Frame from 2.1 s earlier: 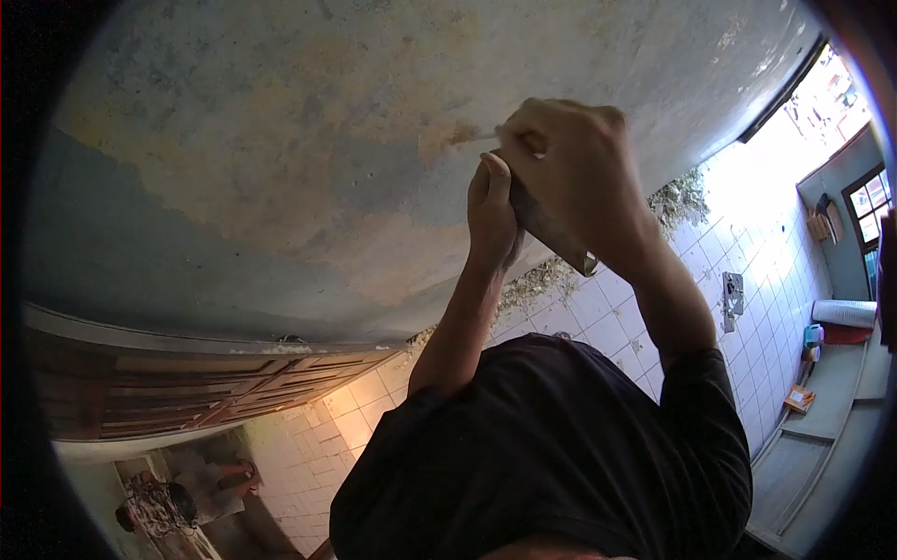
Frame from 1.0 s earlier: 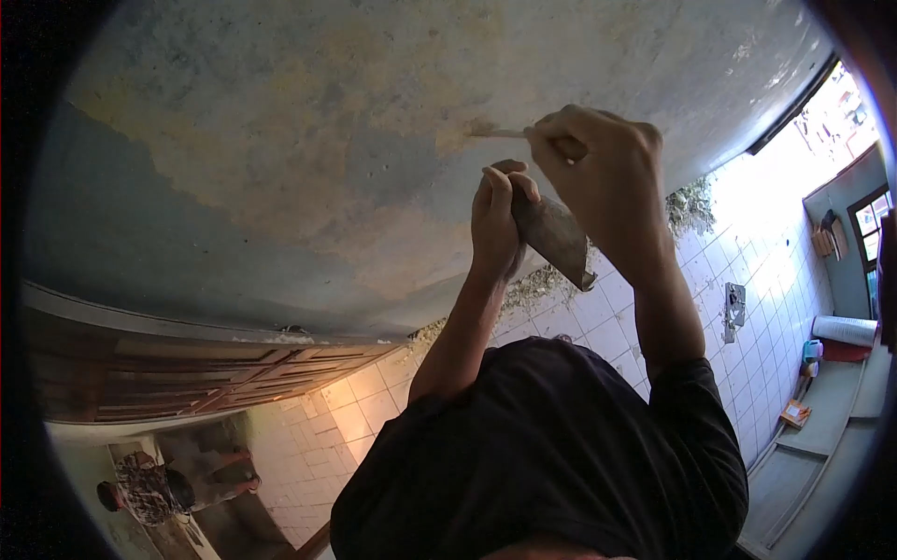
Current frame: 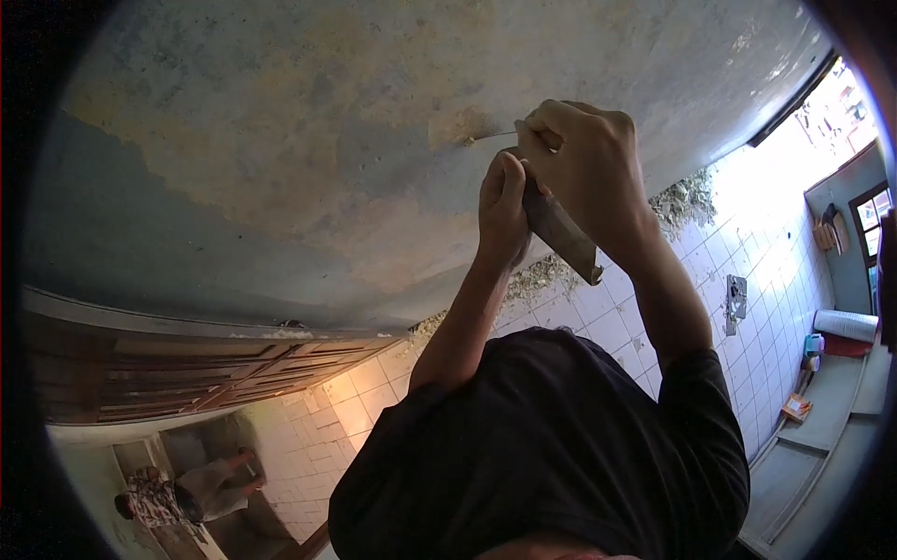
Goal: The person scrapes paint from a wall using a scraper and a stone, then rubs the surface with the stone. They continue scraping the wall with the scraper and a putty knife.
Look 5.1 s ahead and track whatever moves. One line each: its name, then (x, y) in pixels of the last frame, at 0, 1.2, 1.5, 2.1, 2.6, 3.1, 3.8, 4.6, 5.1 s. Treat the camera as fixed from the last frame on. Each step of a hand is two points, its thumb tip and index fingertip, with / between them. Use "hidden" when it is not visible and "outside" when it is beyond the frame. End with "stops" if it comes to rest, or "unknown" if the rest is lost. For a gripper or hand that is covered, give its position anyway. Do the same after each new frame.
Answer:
metal paint scraper: (507, 134) (485, 153) (490, 151) (502, 136) (487, 148) (489, 141) (467, 170) (457, 169) (481, 138)
flat grey stone-like tool: (559, 232) (546, 233) (544, 238) (548, 231) (539, 234) (543, 234) (547, 254) (518, 242) (524, 225)
left hand: (507, 153)/(535, 159) (490, 153)/(521, 149) (492, 153)/(524, 156) (505, 155)/(519, 142) (494, 158)/(509, 146) (492, 165)/(510, 149) (468, 171)/(507, 161) (452, 163)/(490, 173) (459, 149)/(494, 159)
right hand: (541, 124)/(555, 139) (518, 148)/(532, 155) (517, 147)/(532, 156) (529, 134)/(536, 134) (508, 146)/(518, 150) (512, 138)/(534, 150) (496, 152)/(507, 155) (483, 163)/(494, 167) (504, 136)/(516, 137)

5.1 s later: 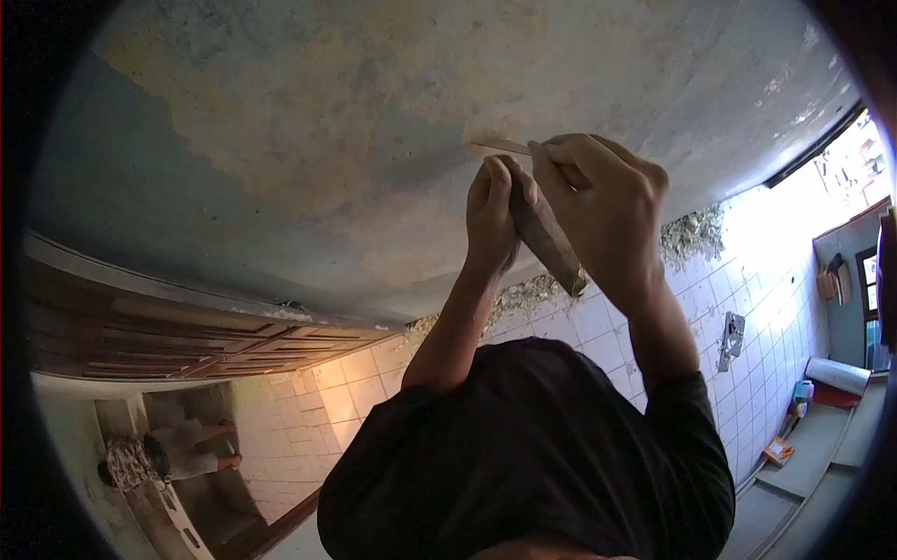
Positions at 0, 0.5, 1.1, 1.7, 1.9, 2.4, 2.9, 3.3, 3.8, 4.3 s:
metal paint scraper: (519, 148) (511, 158) (503, 221) (491, 260) (462, 278) (432, 303) (391, 268) (345, 256) (346, 257) (306, 225)
flat grey stone-like tool: (544, 239) (548, 250) (520, 298) (475, 333) (464, 362) (469, 371) (417, 338) (350, 340) (337, 342) (297, 329)
left hand: (491, 155)/(523, 170) (495, 172)/(529, 167) (510, 225)/(523, 239) (496, 270)/(501, 273) (472, 293)/(469, 290) (435, 331)/(419, 332) (377, 265)/(385, 274) (321, 244)/(340, 259) (324, 250)/(340, 267) (273, 216)/(290, 249)
right hand: (542, 150)/(553, 153) (522, 160)/(533, 164) (529, 257)/(534, 244) (513, 299)/(508, 287) (483, 316)/(478, 302) (461, 329)/(451, 322) (417, 294)/(411, 286) (365, 283)/(365, 278) (359, 288)/(359, 271) (326, 268)/(329, 243)

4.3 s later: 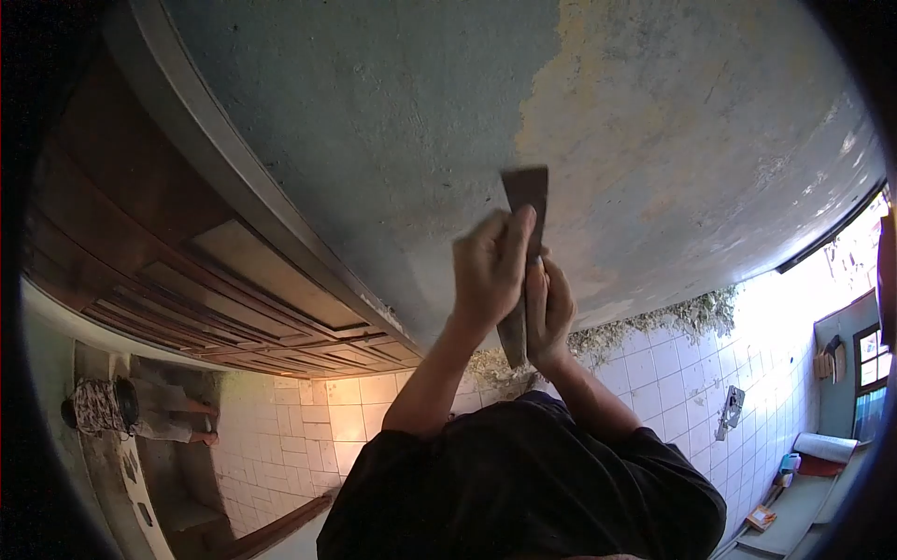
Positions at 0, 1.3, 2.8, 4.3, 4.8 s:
metal paint scraper: (535, 231) (524, 259) (531, 229) (540, 204) (532, 214)
left hand: (528, 212)/(523, 248) (519, 233)/(518, 269) (523, 202)/(519, 245) (528, 172)/(532, 218) (520, 188)/(523, 232)
right hand: (534, 276)/(530, 255) (528, 296)/(526, 273) (537, 272)/(533, 248) (546, 256)/(538, 231) (538, 263)/(533, 237)

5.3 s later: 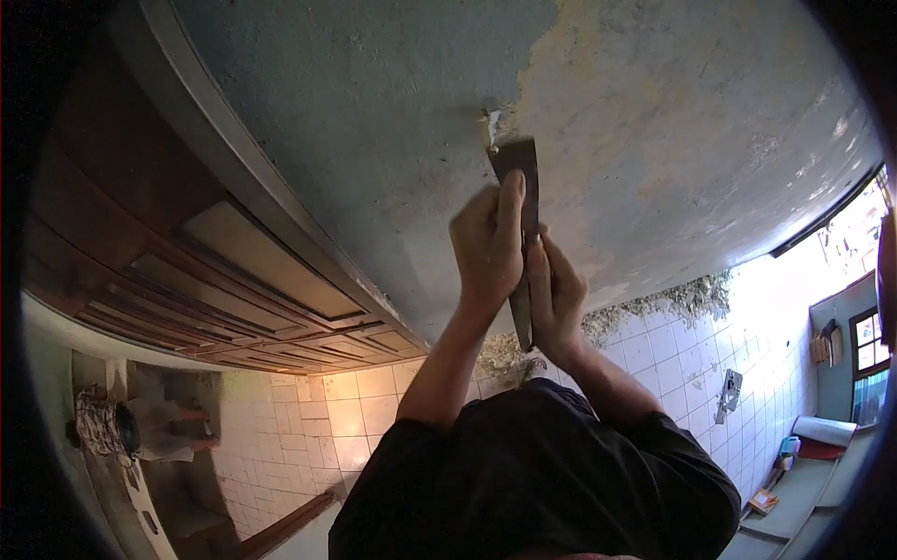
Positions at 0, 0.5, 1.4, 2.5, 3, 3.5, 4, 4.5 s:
metal paint scraper: (528, 207) (530, 230) (524, 206) (547, 158) (564, 113) (556, 162) (564, 145) (583, 84)
flat grey stone-like tool: (521, 307) (527, 315) (517, 297) (527, 275) (540, 253) (535, 282) (544, 268) (563, 236)
left hand: (515, 179)/(516, 221) (517, 208)/(520, 246) (511, 179)/(509, 220) (538, 116)/(539, 166) (554, 85)/(546, 130) (548, 134)/(541, 175) (552, 104)/(551, 150) (568, 56)/(561, 99)
right hand: (539, 250)/(533, 224) (539, 268)/(537, 250) (531, 242)/(532, 219) (555, 218)/(582, 174) (570, 189)/(562, 142) (564, 220)/(547, 192) (574, 204)/(558, 173) (597, 159)/(575, 118)

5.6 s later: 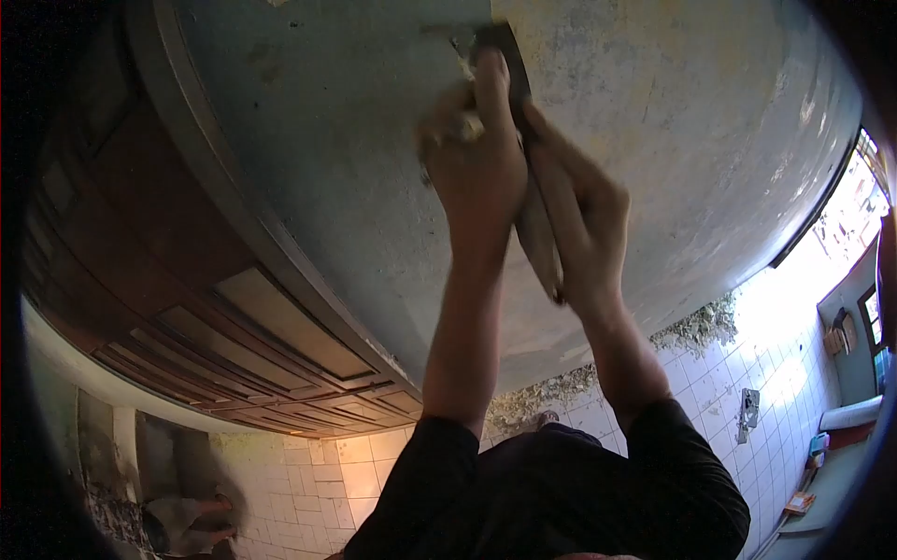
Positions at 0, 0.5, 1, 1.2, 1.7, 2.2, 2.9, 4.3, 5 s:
metal paint scraper: (519, 90) outside (534, 85) (540, 178) (526, 173) (518, 104) (532, 187) (551, 168) (551, 138)
flat grey stone-like tool: (537, 235) (528, 137) (556, 219) (545, 303) (532, 294) (544, 249) (527, 309) (544, 290) (544, 265)
left hand: (498, 73)/(514, 121) outside/(493, 0) (507, 39)/(511, 95) (525, 156)/(529, 206) (507, 148)/(512, 198) (494, 84)/(512, 147) (513, 164)/(516, 212) (531, 142)/(526, 197) (537, 112)/(533, 167)
right hand: (549, 167)/(538, 119) (535, 47)/(511, 14) (565, 140)/(561, 95) (561, 228)/(557, 186) (545, 230)/(528, 200) (551, 175)/(531, 137) (549, 248)/(538, 200) (569, 227)/(548, 199) (568, 196)/(545, 166)

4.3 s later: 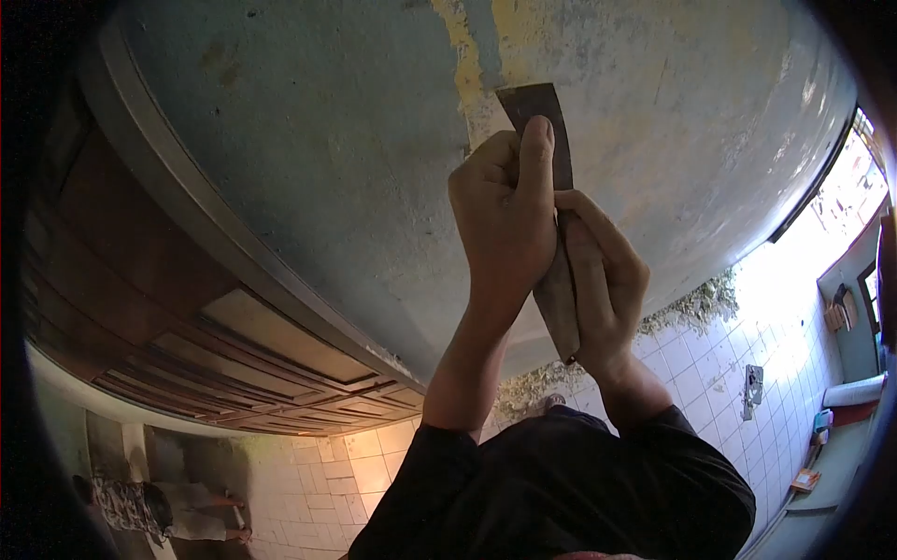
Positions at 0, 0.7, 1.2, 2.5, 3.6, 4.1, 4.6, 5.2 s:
metal paint scraper: (561, 161) (561, 127) (548, 174) (545, 52) outside outside outside outside
flat grey stone-like tool: (556, 300) (556, 273) (551, 306) (565, 225) (580, 153) (578, 99) (598, 150) (584, 83)
left hand: (536, 132)/(532, 195) (543, 97)/(539, 161) (527, 128)/(531, 192) (511, 14)/(521, 91) outside/(501, 26) outside outside/(510, 27) outside
right hand: (583, 229)/(557, 197) (582, 196)/(554, 160) (567, 230)/(545, 197) (586, 132)/(547, 95) (573, 27)/(524, 6) outside (593, 21)/outside outside

